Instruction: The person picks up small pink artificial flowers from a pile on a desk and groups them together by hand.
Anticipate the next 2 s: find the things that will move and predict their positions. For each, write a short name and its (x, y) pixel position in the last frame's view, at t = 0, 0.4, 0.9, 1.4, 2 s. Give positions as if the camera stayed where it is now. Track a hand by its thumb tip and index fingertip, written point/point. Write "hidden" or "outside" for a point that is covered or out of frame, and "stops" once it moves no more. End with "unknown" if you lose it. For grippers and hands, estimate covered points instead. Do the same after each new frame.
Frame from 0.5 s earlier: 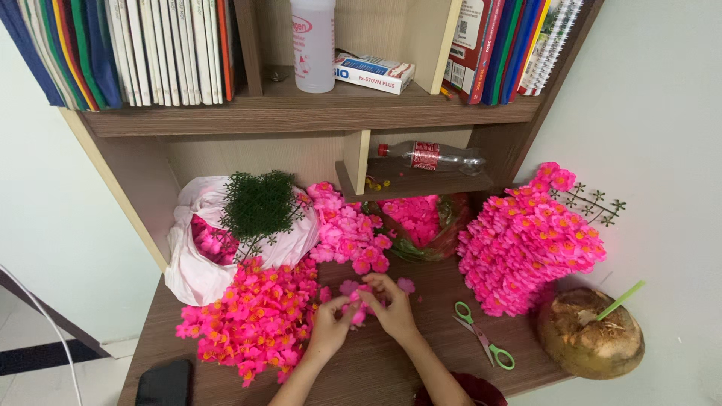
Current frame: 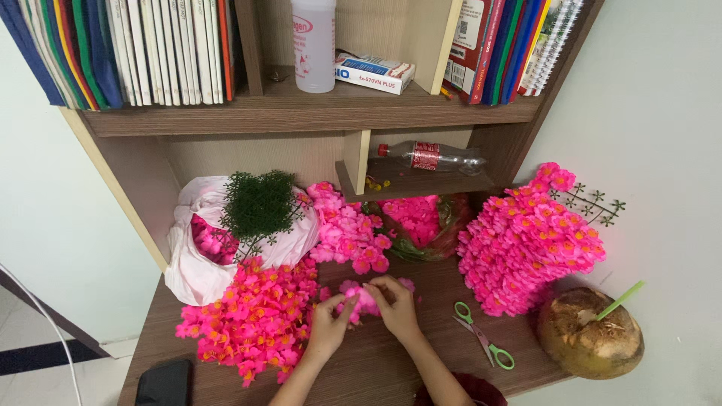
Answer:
left hand: (356, 298)/(362, 300) (352, 296)/(342, 272) (368, 308)/(370, 298) (357, 299)/(362, 294) (360, 301)/(362, 296)

